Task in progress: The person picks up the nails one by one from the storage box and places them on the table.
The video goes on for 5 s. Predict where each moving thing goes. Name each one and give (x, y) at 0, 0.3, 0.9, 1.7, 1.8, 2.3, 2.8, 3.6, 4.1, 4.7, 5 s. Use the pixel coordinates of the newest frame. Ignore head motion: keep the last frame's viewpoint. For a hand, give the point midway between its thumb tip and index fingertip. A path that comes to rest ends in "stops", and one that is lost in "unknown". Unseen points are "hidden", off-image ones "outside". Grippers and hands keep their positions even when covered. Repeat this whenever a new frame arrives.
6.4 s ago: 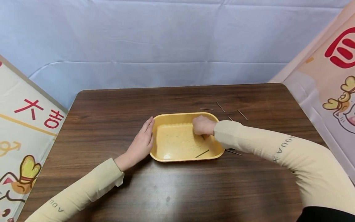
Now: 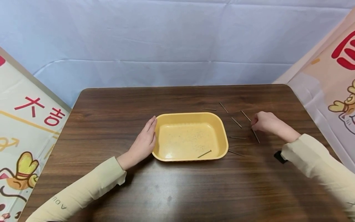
right hand: (257, 127) (251, 127) (244, 124) (221, 129) (219, 130) (211, 136) (206, 145) (203, 147) stops

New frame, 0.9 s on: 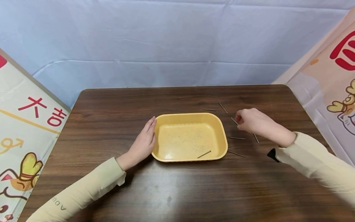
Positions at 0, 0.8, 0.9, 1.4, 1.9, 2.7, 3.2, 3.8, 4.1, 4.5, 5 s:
long metal nail: (204, 154) (204, 154) (204, 154) (204, 154) (204, 154) (204, 154) (204, 154) (202, 154) (202, 154) (201, 149) (203, 141)
right hand: (242, 124) (220, 129) (218, 130) (210, 136) (206, 144) (202, 147) (202, 148) (201, 149) (201, 149) (203, 146) (209, 140)

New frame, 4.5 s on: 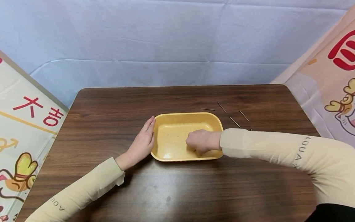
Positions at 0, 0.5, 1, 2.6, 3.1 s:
long metal nail: (200, 150) (202, 141) (211, 139) (243, 139) hidden
right hand: (203, 147) (208, 140) (217, 137) (245, 140) unknown

